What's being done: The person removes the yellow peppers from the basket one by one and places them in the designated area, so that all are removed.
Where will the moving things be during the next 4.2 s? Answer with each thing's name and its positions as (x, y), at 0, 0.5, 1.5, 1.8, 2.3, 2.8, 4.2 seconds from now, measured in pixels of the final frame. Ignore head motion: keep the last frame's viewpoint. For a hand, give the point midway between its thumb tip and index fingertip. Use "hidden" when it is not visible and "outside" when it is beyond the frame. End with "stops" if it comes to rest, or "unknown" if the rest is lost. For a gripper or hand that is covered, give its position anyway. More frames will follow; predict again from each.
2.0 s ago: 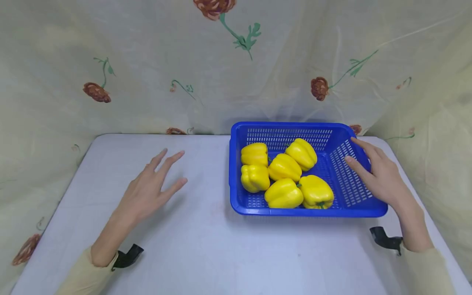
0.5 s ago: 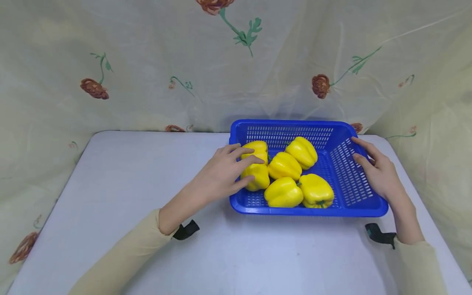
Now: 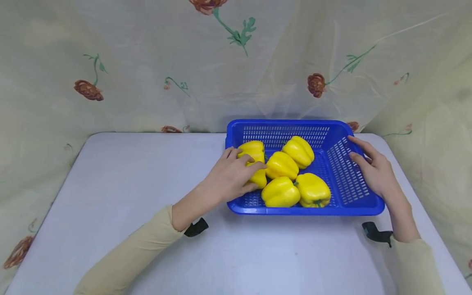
yellow bell pepper: (254, 175) (254, 180) (257, 187) (257, 172) (231, 150) (205, 142) (208, 151)
left hand: (266, 175) (263, 179) (272, 185) (270, 175) (245, 153) (219, 144) (221, 151)
right hand: (348, 144) (348, 144) (349, 144) (349, 144) (349, 144) (349, 145) (338, 145)

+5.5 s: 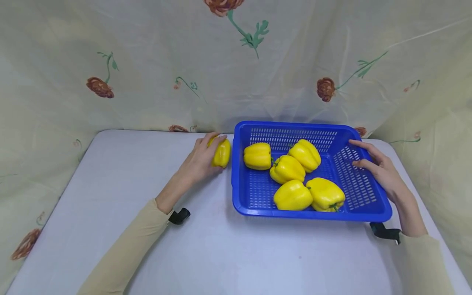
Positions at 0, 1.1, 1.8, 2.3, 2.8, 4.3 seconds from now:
left hand: (231, 152) (235, 146) (265, 155) (269, 161) (270, 160) (271, 153)

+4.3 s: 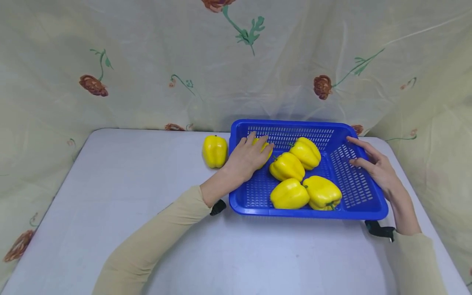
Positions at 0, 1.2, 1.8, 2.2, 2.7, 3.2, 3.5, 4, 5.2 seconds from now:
yellow bell pepper: (260, 151) (257, 144) (235, 129) (202, 128) (188, 145) (191, 153) stops
left hand: (267, 151) (264, 146) (241, 132) (212, 130) (199, 145) (202, 152) (201, 153) (203, 152) (219, 149)

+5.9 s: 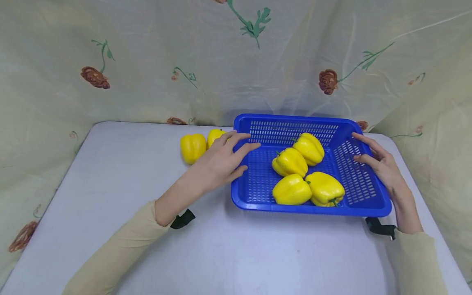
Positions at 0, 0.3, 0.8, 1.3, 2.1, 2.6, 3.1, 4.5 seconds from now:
yellow bell pepper: (291, 190) (291, 190) (291, 190) (292, 190) (286, 189) (281, 188) (275, 176) (182, 141)
left hand: (256, 155) (269, 165) (286, 177) (295, 185) (294, 187) (290, 187) (282, 178) (196, 143)

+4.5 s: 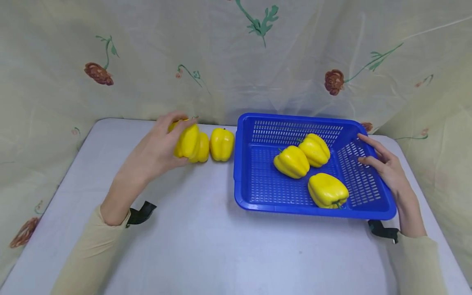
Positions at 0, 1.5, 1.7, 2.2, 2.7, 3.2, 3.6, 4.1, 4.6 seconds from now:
yellow bell pepper: (185, 139) (170, 148) stops
left hand: (199, 142) (184, 149) (183, 149) (187, 147) (207, 143) (244, 152) (269, 158) (286, 163) (291, 164)

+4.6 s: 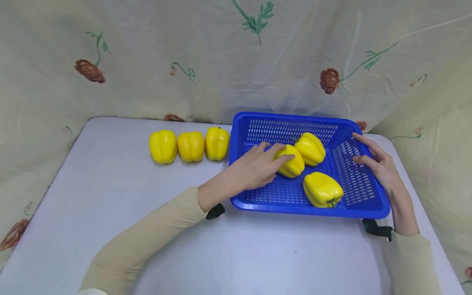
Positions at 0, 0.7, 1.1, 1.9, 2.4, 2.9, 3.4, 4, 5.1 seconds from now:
yellow bell pepper: (288, 161) (284, 165) (281, 167) (280, 166) (279, 165) (277, 143) (253, 127) (215, 129) (214, 175)
left hand: (287, 163) (286, 163) (288, 169) (285, 167) (285, 167) (282, 149) (262, 134) (224, 132) (224, 173)

